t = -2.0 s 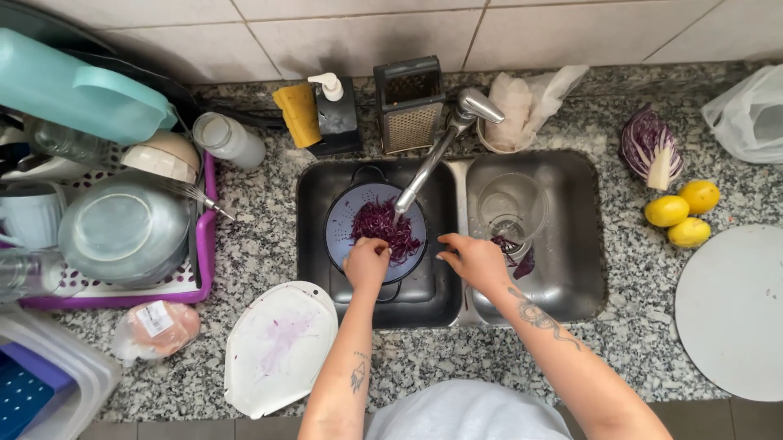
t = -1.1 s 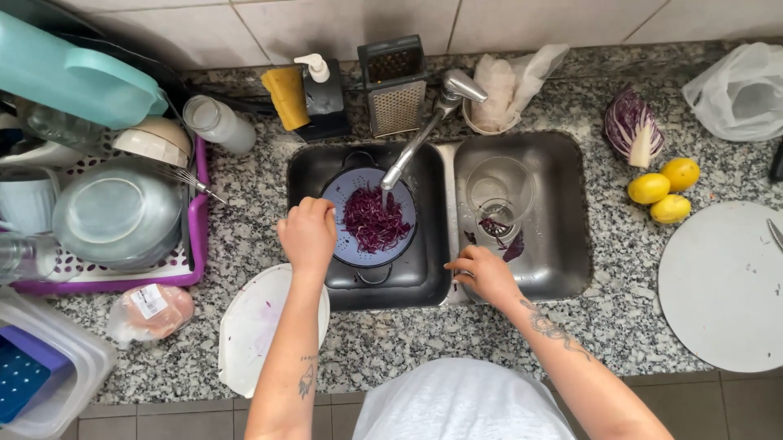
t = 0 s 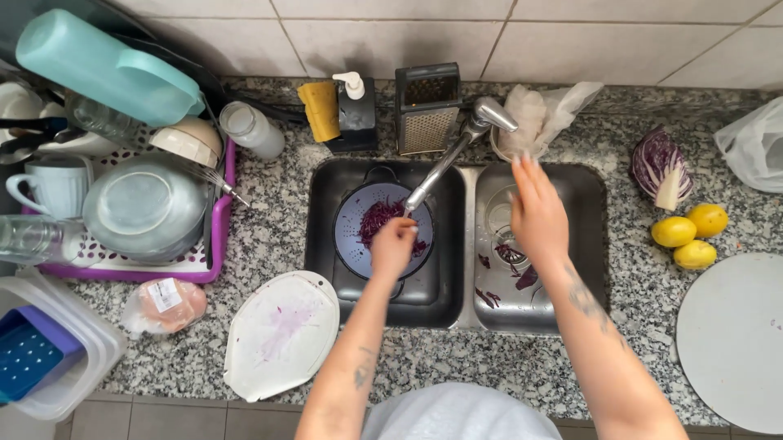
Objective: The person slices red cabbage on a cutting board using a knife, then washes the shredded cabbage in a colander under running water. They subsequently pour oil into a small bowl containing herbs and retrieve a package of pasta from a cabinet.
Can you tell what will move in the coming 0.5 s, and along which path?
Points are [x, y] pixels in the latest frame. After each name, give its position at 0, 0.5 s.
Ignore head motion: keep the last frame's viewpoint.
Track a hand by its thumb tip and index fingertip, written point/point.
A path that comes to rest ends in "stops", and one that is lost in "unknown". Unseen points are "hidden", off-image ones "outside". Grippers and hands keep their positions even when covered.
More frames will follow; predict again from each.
left hand: [415, 232]/[414, 226] [412, 285]/[417, 255]
right hand: [514, 193]/[513, 162] [505, 194]/[493, 170]

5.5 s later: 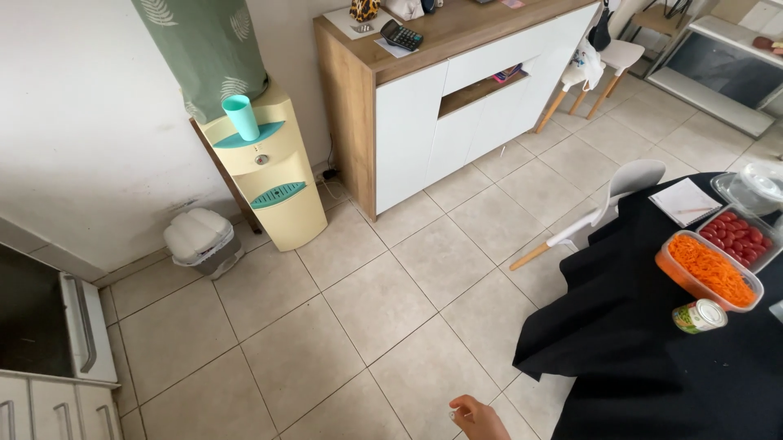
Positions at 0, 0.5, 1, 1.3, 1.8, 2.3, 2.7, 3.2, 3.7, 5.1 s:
right hand: [458, 412]/[452, 409] [407, 402]/[404, 398] [211, 419]/[209, 415] outside outside outside outside outside outside outside

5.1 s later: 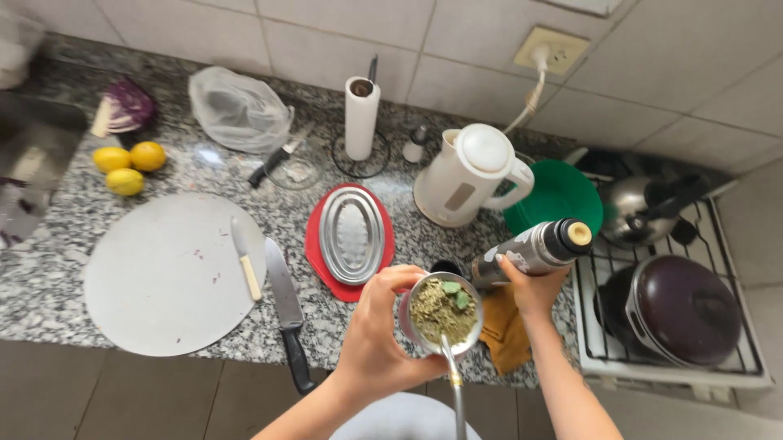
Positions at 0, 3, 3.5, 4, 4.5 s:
right hand: [503, 254]/[549, 236] outside outside unknown

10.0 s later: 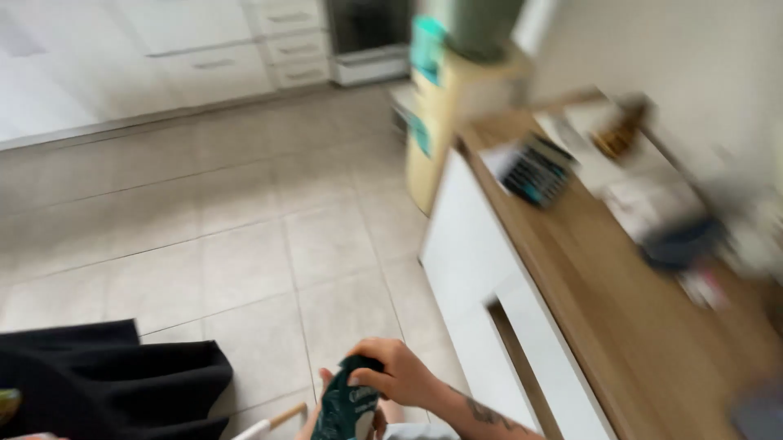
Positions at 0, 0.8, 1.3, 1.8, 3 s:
green and blue pasta package: [346, 403] [263, 55] outside outside outside
left hand: [322, 371]/[386, 406] [239, 51]/[258, 62] outside outside outside
right hand: [346, 374]/[348, 367] [291, 44]/[291, 59] outside outside outside

